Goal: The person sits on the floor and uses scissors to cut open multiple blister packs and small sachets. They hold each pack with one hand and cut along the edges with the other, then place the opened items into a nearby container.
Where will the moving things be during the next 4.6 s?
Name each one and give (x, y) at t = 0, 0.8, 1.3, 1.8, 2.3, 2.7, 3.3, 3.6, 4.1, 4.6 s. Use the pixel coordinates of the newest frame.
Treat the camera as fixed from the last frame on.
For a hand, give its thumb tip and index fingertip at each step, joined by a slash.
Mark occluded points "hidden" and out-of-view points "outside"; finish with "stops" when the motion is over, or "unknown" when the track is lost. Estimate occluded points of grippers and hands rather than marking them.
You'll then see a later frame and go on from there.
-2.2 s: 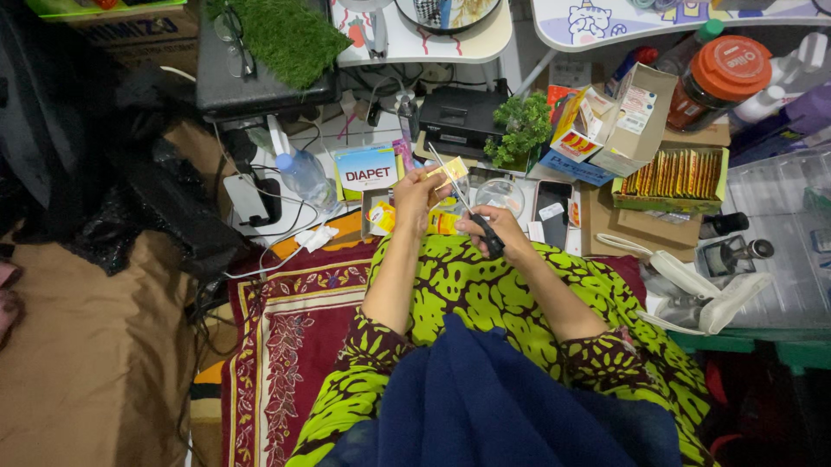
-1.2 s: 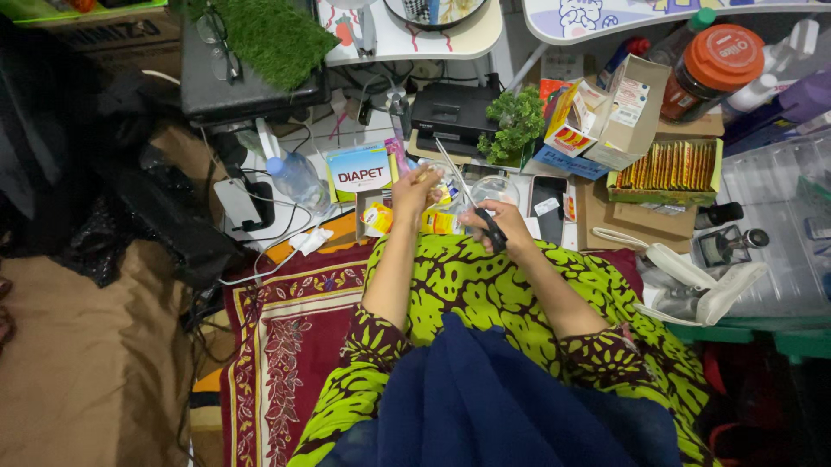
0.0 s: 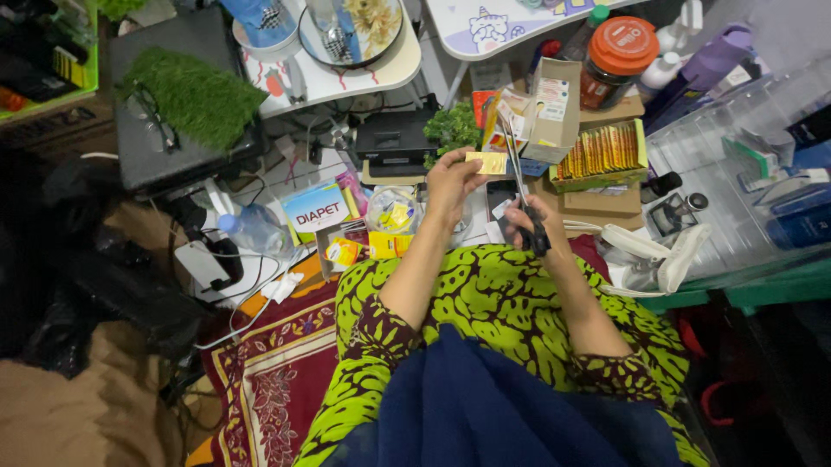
black-handled scissors: (522, 197) (547, 199) (552, 197) (552, 196) (550, 197) (549, 197) (542, 195) (537, 194) (526, 189) (477, 166)
small gold foil pill strip: (487, 163) (537, 153) (545, 153) (545, 153) (543, 153) (542, 155) (531, 156) (522, 159) (488, 173) (448, 188)
left hand: (477, 162)/(473, 149) (527, 157)/(519, 146) (536, 158)/(525, 146) (537, 158)/(528, 147) (534, 157)/(525, 146) (523, 139)/(526, 142) (500, 131)/(544, 136) (495, 136)/(535, 138) (476, 152)/(502, 150) (446, 180)/(458, 163)
right hand: (509, 211)/(511, 208) (534, 215)/(536, 211) (538, 209)/(540, 207) (540, 210)/(541, 207) (536, 210)/(539, 208) (536, 212)/(538, 207) (529, 214)/(532, 211) (524, 213)/(529, 212) (512, 212)/(518, 203) (460, 189)/(471, 173)

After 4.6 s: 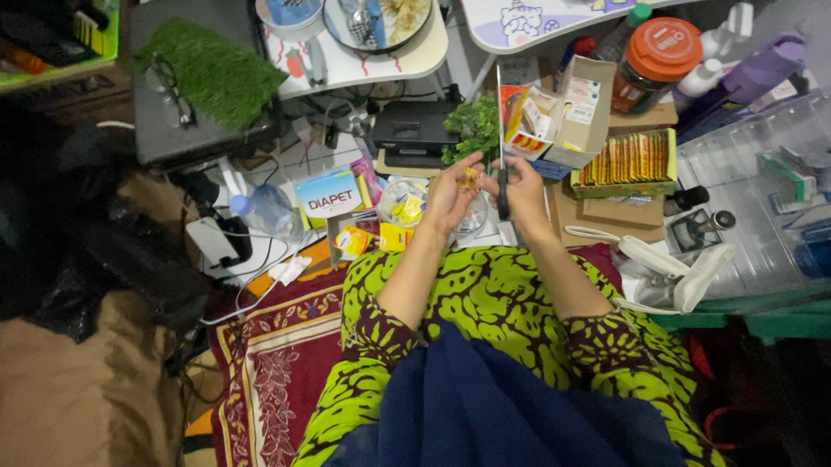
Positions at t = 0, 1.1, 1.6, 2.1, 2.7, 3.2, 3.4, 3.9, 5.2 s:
black-handled scissors: (501, 158) (431, 157) (453, 162) (556, 138) (607, 105) (598, 93) (597, 93) (601, 91) (611, 80)
left hand: (468, 170)/(481, 155) (389, 187)/(382, 171) (410, 172)/(417, 166) (498, 154)/(503, 147) (545, 94)/(525, 95) (541, 90)/(537, 92) (557, 93)/(550, 82) (562, 84)/(552, 82) (552, 99)/(547, 94)
right hand: (482, 180)/(495, 165) (420, 188)/(429, 169) (439, 187)/(450, 171) (531, 161)/(546, 149) (580, 126)/(594, 114) (570, 114)/(586, 100) (571, 113)/(586, 100) (572, 114)/(588, 99) (572, 102)/(600, 81)

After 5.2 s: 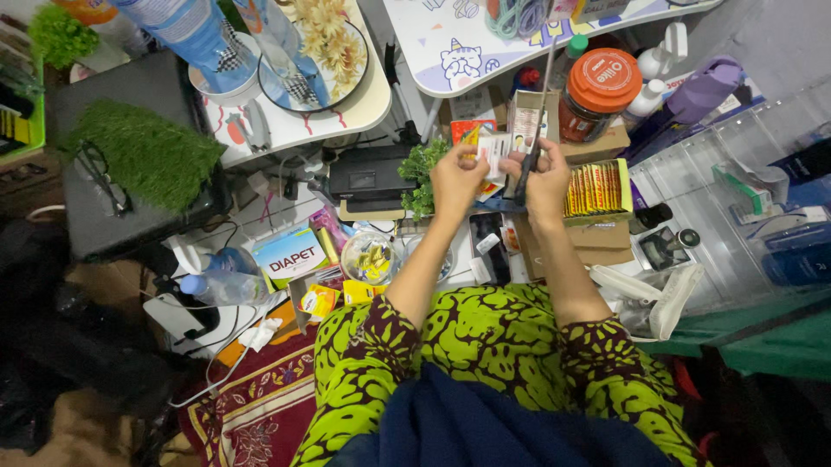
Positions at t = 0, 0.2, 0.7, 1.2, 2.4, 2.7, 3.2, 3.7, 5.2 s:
black-handled scissors: (536, 139) (522, 143) (516, 163) (503, 178) (498, 188) (483, 194) (483, 191) (496, 187) (475, 198)
gold foil pill pack with white paper cover: (493, 154) (486, 169) (474, 191) (473, 225) (474, 234) (468, 241) (469, 241) (466, 234) (451, 226)
left hand: (484, 160)/(479, 154) (478, 171)/(474, 163) (454, 192)/(458, 185) (474, 202)/(469, 200) (464, 224)/(459, 227) (471, 221)/(466, 224) (469, 224)/(463, 221) (464, 222)/(467, 226) (462, 223)/(461, 222)
right hand: (503, 163)/(527, 139) (491, 174)/(516, 150) (491, 190)/(508, 166) (482, 209)/(499, 187) (486, 222)/(499, 191) (477, 227)/(486, 199) (478, 216)/(489, 195) (475, 215)/(494, 193) (465, 228)/(481, 206)

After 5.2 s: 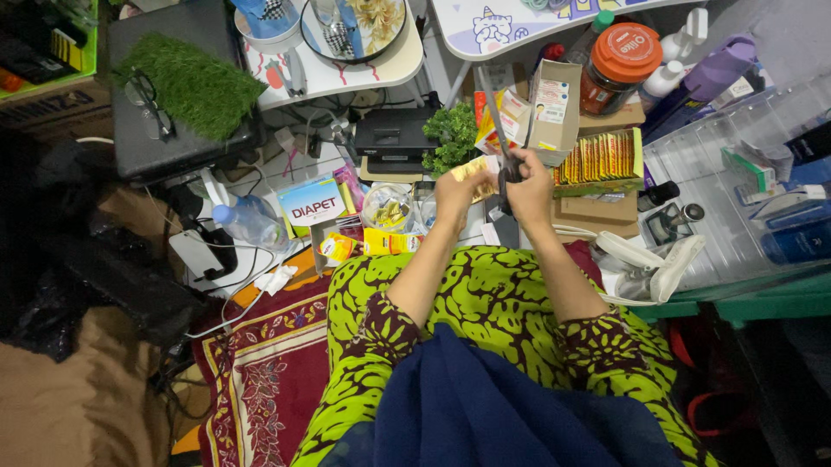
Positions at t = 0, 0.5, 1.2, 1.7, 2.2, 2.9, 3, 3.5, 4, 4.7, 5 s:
black-handled scissors: (504, 148) (505, 147) (506, 147) (508, 145) (501, 150) (517, 152) (521, 151) (498, 157) (517, 149) (535, 147) (555, 142)
gold foil pill pack with white paper cover: (476, 175) (477, 177) (469, 175) (470, 165) (470, 163) (474, 167) (476, 168) (472, 164) (482, 168) (491, 165) (512, 171)
left hand: (487, 174)/(485, 174) (485, 175)/(481, 174) (475, 170)/(475, 165) (483, 178)/(480, 171) (483, 175)/(479, 172) (481, 179)/(482, 178) (485, 180)/(486, 178) (485, 176)/(484, 179) (488, 183)/(488, 183) (500, 182)/(497, 181) (520, 185)/(512, 175)
right hand: (490, 177)/(508, 156) (496, 179)/(511, 156) (486, 181)/(507, 160) (491, 175)/(510, 156) (489, 178)/(505, 158) (494, 181)/(508, 164) (494, 180)/(511, 164) (495, 180)/(509, 160) (498, 184)/(511, 158) (511, 173)/(531, 155) (531, 165)/(552, 147)

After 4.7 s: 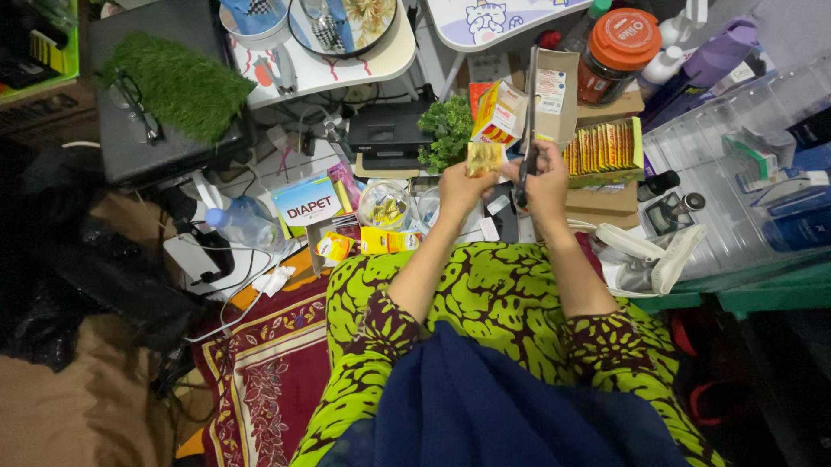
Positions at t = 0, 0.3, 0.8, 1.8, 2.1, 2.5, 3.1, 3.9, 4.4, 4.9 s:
black-handled scissors: (530, 140) (550, 135) (549, 139) (547, 139) (552, 138) (556, 139) (536, 143) (550, 141) (524, 139) (539, 139)
gold foil pill pack with white paper cover: (486, 160) (507, 165) (509, 162) (513, 170) (514, 174) (514, 176) (509, 172) (505, 170) (492, 164) (491, 166)
left hand: (495, 177)/(492, 176) (515, 179)/(507, 169) (521, 172)/(515, 163) (515, 164)/(510, 165) (514, 165)/(513, 169) (513, 169)/(512, 172) (505, 163)/(507, 169) (508, 168)/(510, 165) (503, 169)/(499, 162) (498, 170)/(497, 159)
right hand: (506, 168)/(526, 149) (525, 159)/(547, 140) (527, 160)/(550, 142) (522, 163)/(546, 144) (526, 161)/(547, 145) (528, 164)/(547, 148) (514, 171)/(540, 152) (524, 168)/(541, 149) (508, 171)/(531, 151) (514, 167)/(530, 149)

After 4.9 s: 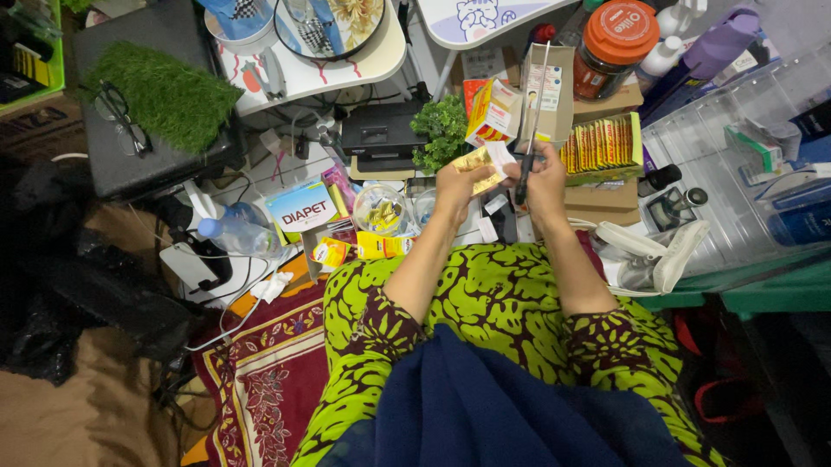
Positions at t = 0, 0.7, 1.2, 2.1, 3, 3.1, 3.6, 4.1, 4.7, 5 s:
black-handled scissors: (531, 137) (516, 138) (513, 138) (531, 139) (525, 137) (526, 136) (529, 136) (540, 143) (535, 134) (526, 137)
left hand: (491, 169)/(489, 158) (491, 175)/(486, 161) (487, 175)/(487, 169) (482, 180)/(483, 180) (490, 171)/(486, 169) stops

